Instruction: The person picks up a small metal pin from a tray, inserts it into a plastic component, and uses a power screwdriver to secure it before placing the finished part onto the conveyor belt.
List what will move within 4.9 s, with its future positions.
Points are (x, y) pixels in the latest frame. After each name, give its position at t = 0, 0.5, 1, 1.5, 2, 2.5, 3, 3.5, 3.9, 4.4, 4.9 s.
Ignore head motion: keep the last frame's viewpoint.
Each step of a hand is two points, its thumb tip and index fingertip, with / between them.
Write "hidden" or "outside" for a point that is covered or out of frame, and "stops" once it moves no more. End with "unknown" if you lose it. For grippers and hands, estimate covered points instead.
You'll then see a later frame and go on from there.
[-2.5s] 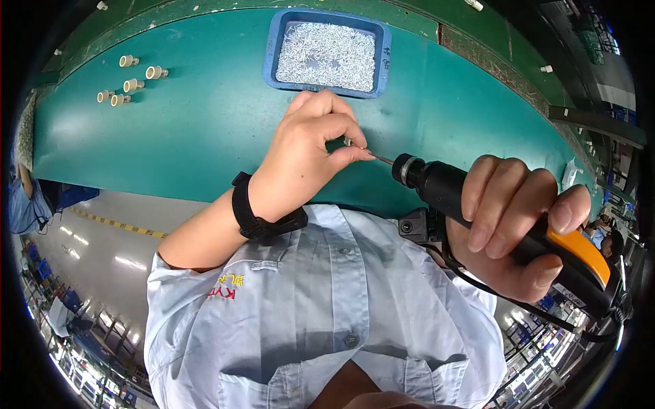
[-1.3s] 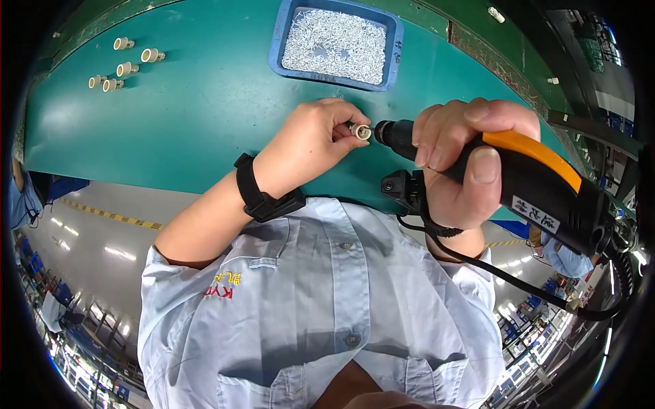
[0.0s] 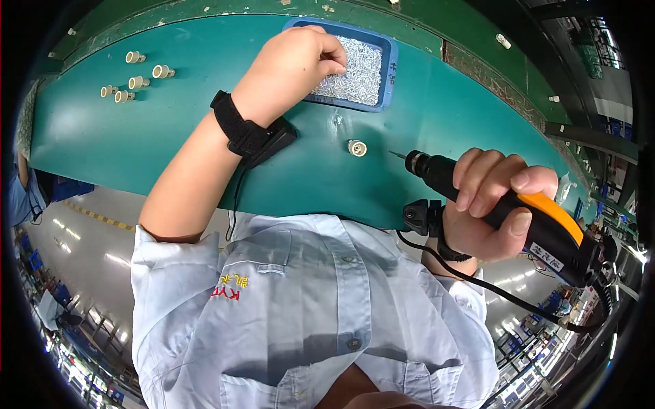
black and orange power screwdriver: (501, 207) (504, 209) (500, 228) (494, 239) (490, 228) (490, 195) (472, 181) (522, 222) (504, 202) (500, 206) (514, 216)
cream plastic socket: (357, 148) (357, 148) (357, 148) (357, 148) (357, 148) (359, 153) (360, 154) (366, 80) outside (495, 59) (495, 59)
cream plastic socket: (163, 72) (163, 72) (163, 72) (163, 72) (163, 72) (163, 72) (163, 72) (163, 72) (163, 72) (165, 71) (370, 144)
left hand: (339, 70)/(331, 69) (335, 59)/(347, 52) (343, 126)/(354, 129) (354, 175)/(356, 165) (367, 165)/(365, 149) (360, 164)/(365, 146) (361, 164)/(364, 147) (363, 92)/(359, 75) outside (182, 73)/(179, 61) (367, 154)/(376, 141)
right hand: (525, 232)/(522, 182) (530, 249)/(532, 183) (543, 284)/(550, 226) (533, 309)/(546, 250) (532, 278)/(531, 213) (487, 185)/(472, 133) (445, 164)/(442, 128) (562, 273)/(567, 219) (536, 219)/(528, 183) (533, 220)/(523, 176) (542, 248)/(538, 193)

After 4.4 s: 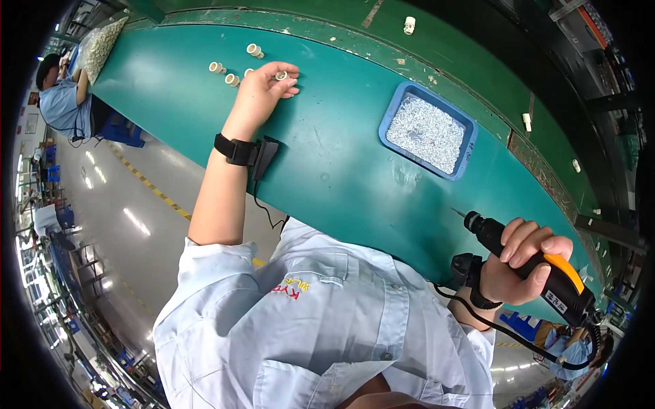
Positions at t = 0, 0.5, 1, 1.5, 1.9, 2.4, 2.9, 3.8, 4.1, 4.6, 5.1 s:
black and orange power screwdriver: (527, 261) (535, 271) (537, 272) (536, 267) (536, 266) (534, 279) (534, 267) (527, 227) (526, 221) (526, 232) (531, 266)
cream plastic socket: (281, 76) (437, 201) (435, 200) (435, 200) (435, 200) hidden hidden (437, 200) stops
small metal pin: hidden hidden hidden hidden hidden (445, 221) (469, 216) hidden hidden hidden hidden
left hand: (295, 84)/(295, 72) (431, 208)/(441, 200) (437, 175)/(446, 159) (432, 136)/(432, 132) (434, 137)/(435, 133) (439, 221)/(445, 215) (438, 219)/(449, 207) (436, 210)/(441, 199) (436, 210)/(441, 199) (438, 210)/(443, 197) (433, 152)/(433, 145)
right hand: (548, 273)/(546, 243) (551, 294)/(554, 257) (552, 299)/(559, 262) (554, 295)/(560, 258) (554, 298)/(562, 257) (557, 326)/(566, 280) (557, 299)/(555, 250) (527, 215)/(520, 190) (517, 201)/(512, 186) (519, 224)/(519, 196) (548, 296)/(552, 253)

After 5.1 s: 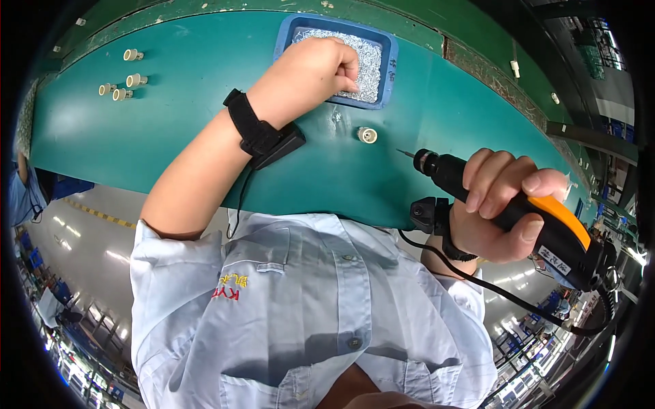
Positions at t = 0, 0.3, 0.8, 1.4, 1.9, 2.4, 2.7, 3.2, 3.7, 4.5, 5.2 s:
black and orange power screwdriver: (507, 207) (510, 205) (514, 223) (518, 208) (503, 175) (489, 159) (511, 188) (529, 204) (530, 205) (520, 211) (521, 217)
cream plastic socket: (367, 135) (367, 135) (368, 137) (368, 140) (369, 140) (367, 137) (367, 123) (352, 22) outside hidden hidden
cream plastic socket: hidden hidden hidden hidden hidden hidden hidden outside (393, 69) (363, 138) (363, 138)
small metal pin: hidden hidden (388, 159) (400, 149) hidden hidden hidden hidden hidden hidden hidden
left hand: (350, 83)/(349, 76) (351, 63)/(351, 58) (375, 162)/(377, 153) (370, 152)/(371, 130) (366, 150)/(372, 133) (368, 150)/(371, 132) (361, 126)/(372, 109) outside (381, 81)/(392, 66) (344, 83)/(344, 74) (367, 123)/(372, 116)
right hand: (539, 249)/(535, 185) (545, 250)/(543, 182) (560, 286)/(563, 216) (553, 245)/(541, 172) (502, 157)/(476, 110) (458, 133)/(449, 108) (539, 218)/(530, 159) (545, 225)/(538, 183) (550, 225)/(542, 179) (548, 245)/(545, 188) (565, 266)/(565, 201)

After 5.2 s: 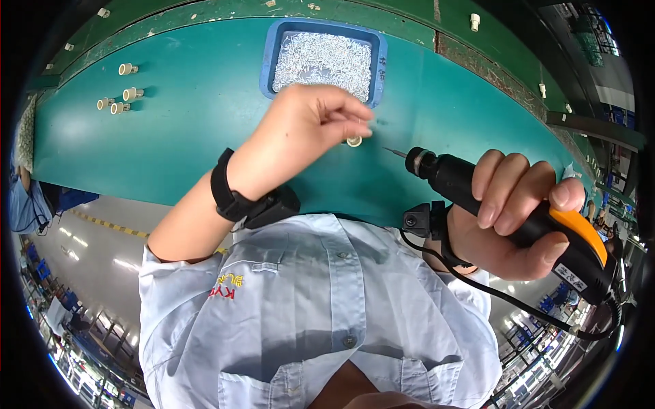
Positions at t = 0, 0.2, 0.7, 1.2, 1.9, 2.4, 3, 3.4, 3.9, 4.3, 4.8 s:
black and orange power screwdriver: (510, 213) (494, 222) (490, 217) (486, 212) (460, 154) (447, 143) (439, 132) (478, 202) (484, 194) (461, 166) (451, 164)
small metal pin: hidden (372, 164) (372, 166) (355, 158) hidden hidden hidden hidden hidden hidden hidden
left hand: (358, 123)/(362, 116) (363, 166)/(366, 159) (367, 173)/(364, 162) (365, 162)/(370, 143) (363, 148)/(362, 132) stops
right hand: (559, 263)/(557, 194) (544, 284)/(546, 211) unknown

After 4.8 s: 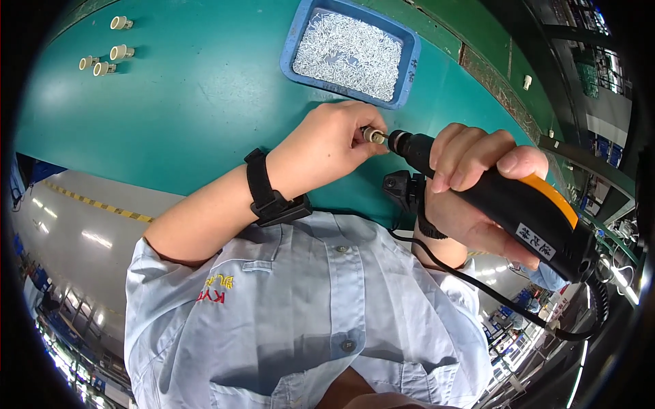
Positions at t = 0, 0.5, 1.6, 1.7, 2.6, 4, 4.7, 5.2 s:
black and orange power screwdriver: (496, 196) (492, 199) (506, 196) (510, 210) (537, 221) (530, 231) (516, 199) (511, 193)
cream plastic socket: (375, 136) (374, 137) (372, 134) (373, 136) (402, 144) (369, 135) stops
left hand: (371, 147)/(378, 134) (374, 148)/(381, 134) (379, 147)/(379, 133) (380, 145)/(382, 131) (362, 37)/(367, 31) (363, 146)/(370, 125) stops
right hand: (528, 298)/(516, 157) (522, 305)/(516, 151) (529, 275)/(512, 147) (536, 288)/(542, 170) (540, 241)/(544, 173) (548, 251)/(542, 178) (518, 187)/(503, 131) (508, 179)/(490, 136)

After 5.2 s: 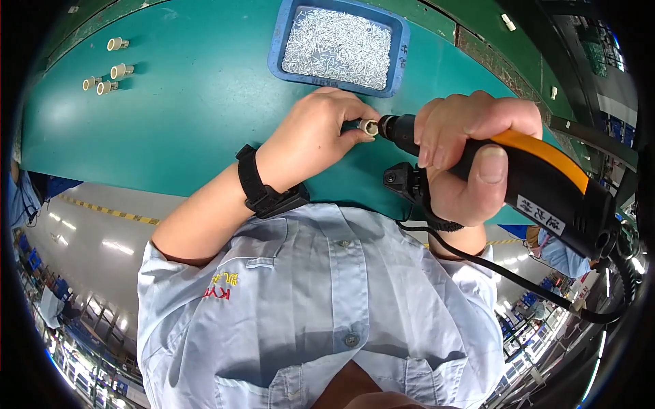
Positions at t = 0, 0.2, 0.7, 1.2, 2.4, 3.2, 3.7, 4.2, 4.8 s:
black and orange power screwdriver: (507, 174) (502, 170) (545, 216) (536, 201) (526, 203) (531, 219) (531, 215) (522, 234) (511, 209)
cream plastic socket: (369, 128) (369, 126) outside outside hidden hidden hidden hidden hidden
cream plastic socket: hidden hidden outside outside (353, 122) stops
left hand: (367, 136)/(374, 119) (367, 135)/(373, 118) outside outside (345, 50)/(348, 40) (342, 52)/(346, 42) (343, 50)/(342, 46) (365, 142)/(365, 133) (359, 137)/(361, 116)
right hand: (499, 156)/(481, 113) (480, 145)/(469, 106) (567, 270)/(574, 218) (548, 215)/(546, 174) (549, 233)/(554, 180) (556, 274)/(572, 195) (558, 261)/(567, 177) (564, 302)/(583, 236) (546, 235)/(533, 133)

